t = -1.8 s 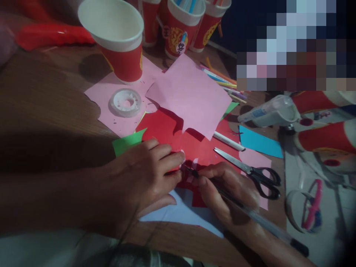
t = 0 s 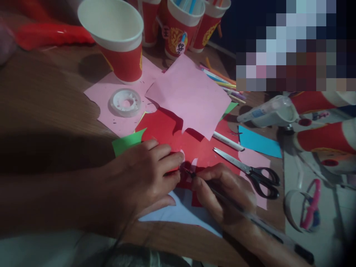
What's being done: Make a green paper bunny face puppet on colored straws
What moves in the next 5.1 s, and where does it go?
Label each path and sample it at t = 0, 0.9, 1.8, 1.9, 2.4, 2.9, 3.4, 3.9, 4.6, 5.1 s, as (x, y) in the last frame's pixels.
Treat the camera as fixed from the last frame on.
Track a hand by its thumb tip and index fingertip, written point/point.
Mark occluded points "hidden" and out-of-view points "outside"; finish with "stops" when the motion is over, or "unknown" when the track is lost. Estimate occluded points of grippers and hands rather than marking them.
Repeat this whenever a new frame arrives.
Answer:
clear pen with black grip and cap: (247, 213) (248, 211) (227, 234) (221, 234) (215, 234) (256, 234) (237, 227) (233, 226) (237, 224) (236, 223)
left hand: (178, 197)/(177, 180) (177, 197)/(178, 180) (176, 194)/(173, 180) (176, 195)/(172, 181) (177, 194)/(174, 181) (177, 198)/(169, 185) stops
right hand: (198, 180)/(201, 185) (199, 179)/(202, 185) (196, 205)/(190, 191) (192, 206)/(188, 192) (189, 200)/(185, 188) (221, 208)/(200, 185) (199, 190)/(197, 188) (198, 191)/(197, 188) (203, 191)/(203, 192) (203, 188)/(202, 189)

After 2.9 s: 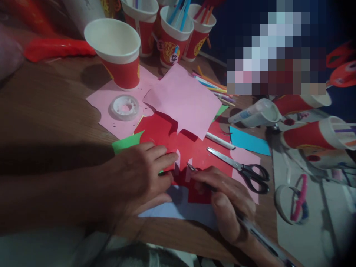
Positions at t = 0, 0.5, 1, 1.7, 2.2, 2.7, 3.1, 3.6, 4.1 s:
clear pen with black grip and cap: (240, 217) (227, 215) (224, 215) (227, 213) (227, 212) (226, 214) (227, 212) (225, 215) (226, 215)
right hand: (211, 198)/(194, 179) (194, 185)/(191, 183) (193, 186)/(191, 183) (197, 186)/(197, 186) (197, 184)/(196, 184) (195, 185)/(195, 187) (197, 185)/(196, 186) (194, 189)/(193, 188) (194, 187)/(193, 188)

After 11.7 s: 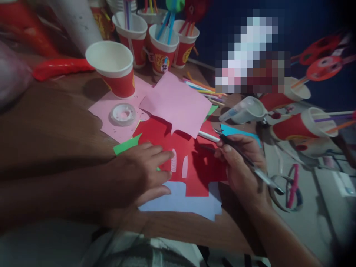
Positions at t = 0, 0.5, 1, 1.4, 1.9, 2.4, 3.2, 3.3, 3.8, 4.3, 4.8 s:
clear pen with black grip and cap: (248, 162) (244, 167) (243, 169) (249, 174) (255, 182) (235, 186) (229, 187) (229, 187) (233, 188) (236, 186) (234, 189)
left hand: (170, 186)/(168, 178) (169, 168)/(167, 164) (178, 196)/(172, 185) (175, 190)/(171, 181) (176, 223)/(186, 174) (186, 217)/(183, 174) (188, 210)/(184, 174) (188, 209)/(185, 175) (186, 208)/(185, 172) (187, 206)/(186, 173) (187, 205)/(185, 174)
right hand: (225, 146)/(229, 139) (218, 150)/(220, 143) (219, 152)/(220, 143) (223, 152)/(225, 145) (224, 158)/(227, 152) (206, 170)/(204, 173) (199, 170)/(199, 170) (199, 170)/(200, 172) (200, 170)/(201, 173) (203, 168)/(204, 172) (201, 171)/(203, 174)

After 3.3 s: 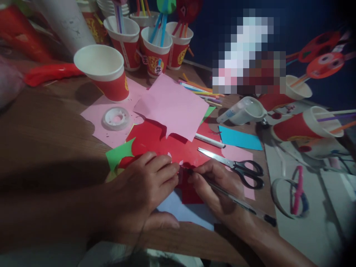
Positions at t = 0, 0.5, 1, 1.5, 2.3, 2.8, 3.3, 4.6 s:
left hand: (182, 220)/(180, 181) (181, 219)/(181, 179) (181, 217)/(182, 179) (181, 215)/(180, 181) (181, 211)/(180, 180) stops
right hand: (195, 176)/(196, 178) (196, 176)/(197, 179) (199, 174)/(200, 178) (197, 177)/(199, 180) (198, 179)/(199, 185) stops

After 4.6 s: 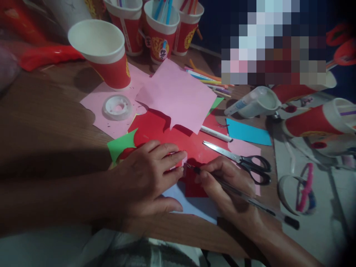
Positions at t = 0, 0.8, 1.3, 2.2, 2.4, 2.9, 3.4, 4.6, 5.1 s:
clear pen with black grip and cap: (240, 194) (240, 195) (269, 196) (219, 222) (221, 223) (251, 221) (238, 203) (239, 205) (241, 207)
left hand: (183, 203)/(183, 173) (182, 204)/(183, 174) (182, 201)/(180, 176) (180, 199)/(176, 178) (178, 200)/(173, 181) (176, 202)/(179, 179) stops
right hand: (203, 172)/(203, 178) (202, 173)/(203, 178) (232, 165)/(232, 158) (198, 190)/(187, 179) (198, 189)/(187, 179) (207, 184)/(205, 179) (200, 180)/(198, 178) stops

